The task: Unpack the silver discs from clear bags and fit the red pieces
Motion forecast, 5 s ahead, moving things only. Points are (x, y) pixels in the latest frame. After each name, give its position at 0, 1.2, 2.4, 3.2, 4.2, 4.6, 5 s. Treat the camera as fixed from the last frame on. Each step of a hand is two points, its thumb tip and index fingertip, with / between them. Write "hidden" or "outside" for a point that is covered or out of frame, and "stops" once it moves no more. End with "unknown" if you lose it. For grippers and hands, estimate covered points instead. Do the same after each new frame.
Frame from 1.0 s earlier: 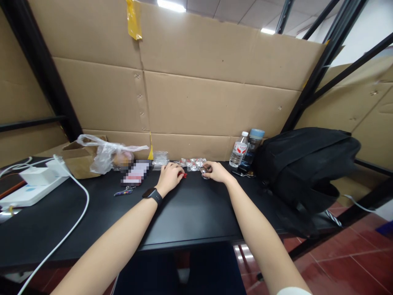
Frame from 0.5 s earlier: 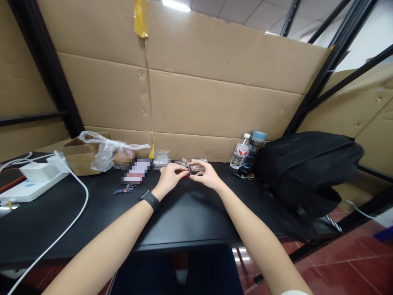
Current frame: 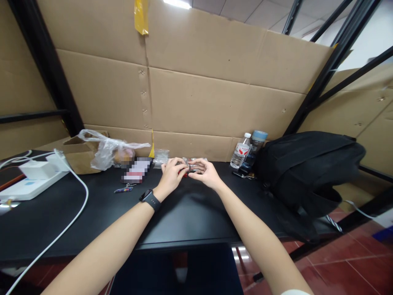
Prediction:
silver disc: (195, 168) (192, 178) (196, 189) stops
silver disc: hidden hidden (207, 174) (195, 168) stops
small red piece: (187, 170) (193, 176) (197, 189) stops
small red piece: hidden hidden (185, 175) (187, 168) (188, 169) (189, 167) (195, 168)
left hand: (187, 169)/(188, 170) (193, 180)/(192, 175) (185, 172)/(185, 174) (186, 169)/(187, 170) (186, 169)/(187, 170) (187, 167)/(189, 168) (193, 177)/(192, 168)
right hand: (190, 176)/(192, 165) (195, 174)/(194, 176) (206, 176)/(205, 173) (189, 176)/(191, 165) (190, 171)/(191, 172) stops

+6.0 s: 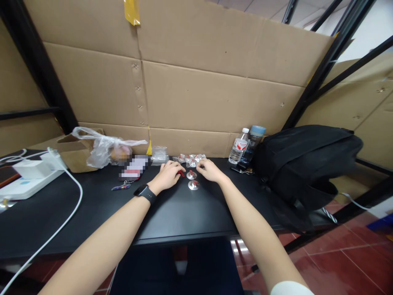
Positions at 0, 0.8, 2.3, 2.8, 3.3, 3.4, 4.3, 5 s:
silver disc: hidden (206, 171) (193, 164) (192, 164) (192, 165) (192, 165) (188, 169) (185, 172)
small red piece: hidden (183, 175) (184, 164) (184, 163) (184, 163) (185, 163) (188, 168) hidden
left hand: (179, 174)/(185, 173) (183, 176)/(184, 178) (185, 166)/(185, 164) (183, 165)/(184, 164) (183, 165)/(184, 164) (184, 165)/(184, 165) (188, 175)/(189, 171) (183, 171)/(183, 172)
right hand: (198, 169)/(197, 170) (206, 175)/(203, 168) (188, 171)/(189, 161) (187, 172)/(189, 164) (187, 169)/(189, 166) (188, 167)/(189, 166) (190, 169)/(190, 170) (193, 174)/(191, 174)

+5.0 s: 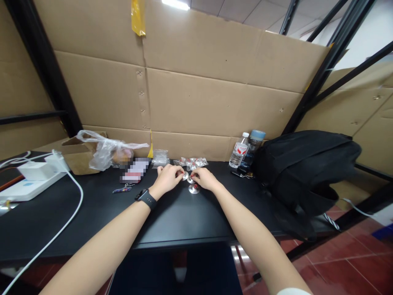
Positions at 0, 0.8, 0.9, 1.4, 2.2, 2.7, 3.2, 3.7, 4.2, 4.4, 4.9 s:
silver disc: (191, 179) (188, 171) (188, 171) (200, 169) (207, 165) (207, 165) (208, 176) (208, 181) (202, 181) (199, 179) (193, 176)
silver disc: (185, 175) (185, 171) (185, 171) (200, 167) (207, 163) (207, 163) (208, 174) (208, 179) (202, 179) (199, 178) (193, 175)
small clear plastic bag: hidden hidden hidden hidden (161, 163) (165, 158) (195, 178) (197, 176) (195, 179) (197, 184) (196, 181)
left hand: (183, 174)/(184, 176) (185, 171)/(185, 171) (186, 171)/(186, 171) (177, 176)/(181, 172) (162, 173)/(160, 174) (167, 166)/(169, 164) (195, 187)/(200, 187) (199, 192)/(204, 192) (198, 191)/(203, 192) (197, 190)/(202, 193) (185, 179)/(193, 175)
right hand: (193, 178)/(191, 178) (188, 170)/(186, 164) (188, 172)/(186, 164) (196, 175)/(195, 165) (203, 169)/(203, 161) (201, 170)/(201, 161) (207, 184)/(205, 176) (207, 192)/(211, 188) (203, 187)/(203, 180) (198, 182)/(198, 175) (207, 178)/(202, 176)

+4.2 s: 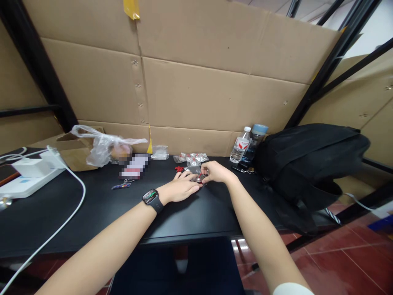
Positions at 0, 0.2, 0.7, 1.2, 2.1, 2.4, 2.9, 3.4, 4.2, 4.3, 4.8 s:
silver disc: (202, 176) (200, 175) (194, 172) (195, 170) (191, 170) (192, 163) (190, 162) (185, 160) stops
silver disc: (202, 175) (200, 173) (194, 171) (195, 169) (191, 169) (192, 162) (190, 161) (185, 159) stops
small clear plastic bag: (196, 175) (198, 179) (196, 176) (195, 169) (192, 170) (193, 163) (190, 162) (186, 159) stops
left hand: (199, 187)/(204, 188) (198, 186)/(202, 188) (186, 175)/(193, 171) (189, 171)/(187, 175) (192, 173)/(190, 170) (188, 166)/(187, 166) (184, 163)/(185, 163) (173, 170)/(181, 168) (182, 171)/(181, 173) (181, 168)/(182, 170) (182, 174)/(181, 175)
right hand: (204, 183)/(204, 176) (198, 178)/(199, 170) (207, 173)/(203, 171) (202, 171)/(206, 175) (197, 169)/(194, 170) (196, 165)/(195, 163) (194, 163)/(196, 162) (190, 161)/(193, 154) (193, 190)/(189, 184) (192, 187)/(189, 185) (205, 175)/(200, 167)

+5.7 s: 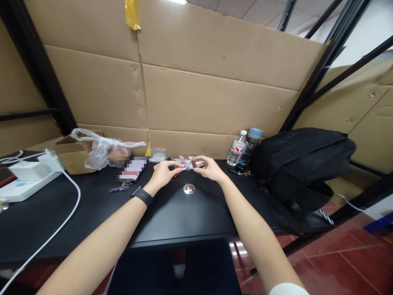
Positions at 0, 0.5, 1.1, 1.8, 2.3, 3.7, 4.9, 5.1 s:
silver disc: (189, 189) (189, 189) (189, 189) (189, 189) (189, 189) (186, 170) (200, 163) (201, 162)
silver disc: (198, 165) (190, 165) (191, 166) (185, 169) (184, 172) (183, 170) (200, 161) (201, 160)
left hand: (183, 169)/(182, 168) (181, 167)/(181, 166) (181, 166)/(182, 166) (187, 174)/(187, 169) (182, 171)/(183, 172) (184, 171)/(183, 170) (157, 164)/(162, 163) (156, 158)/(161, 153)
right hand: (195, 170)/(194, 162) (183, 172)/(186, 166) (185, 172)/(186, 168) (188, 171)/(188, 172) (192, 191)/(188, 183) (185, 171)/(183, 164) (192, 168)/(192, 158) (194, 166)/(195, 157)

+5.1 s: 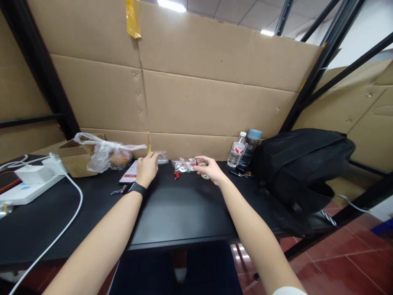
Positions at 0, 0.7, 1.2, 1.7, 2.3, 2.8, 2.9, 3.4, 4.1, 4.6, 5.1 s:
silver disc: (201, 164) (208, 163) (207, 176) (204, 181) (197, 179) (193, 179) stops
silver disc: (201, 162) (208, 160) (207, 175) (204, 180) (197, 179) (193, 178) stops
small clear plastic bag: (160, 156) (196, 185) (197, 181) (194, 180) (196, 183) (194, 183) (194, 181) (192, 178) stops
left hand: (157, 160)/(162, 155) (193, 196)/(193, 189) (195, 199)/(200, 193) (193, 200)/(201, 193) (192, 199)/(201, 194) (188, 186)/(191, 182) (189, 182)/(189, 182) (184, 179)/(185, 172) (184, 180)/(188, 181) (185, 179)/(186, 180) (181, 177)/(184, 174)
right hand: (194, 168)/(195, 159) (202, 169)/(201, 158) (208, 187)/(205, 175) (204, 194)/(205, 187) (198, 184)/(198, 177) (203, 184)/(200, 178) (201, 186)/(199, 181) (199, 179)/(197, 169) (196, 181)/(193, 180) (197, 184)/(192, 176) (197, 180)/(194, 174)

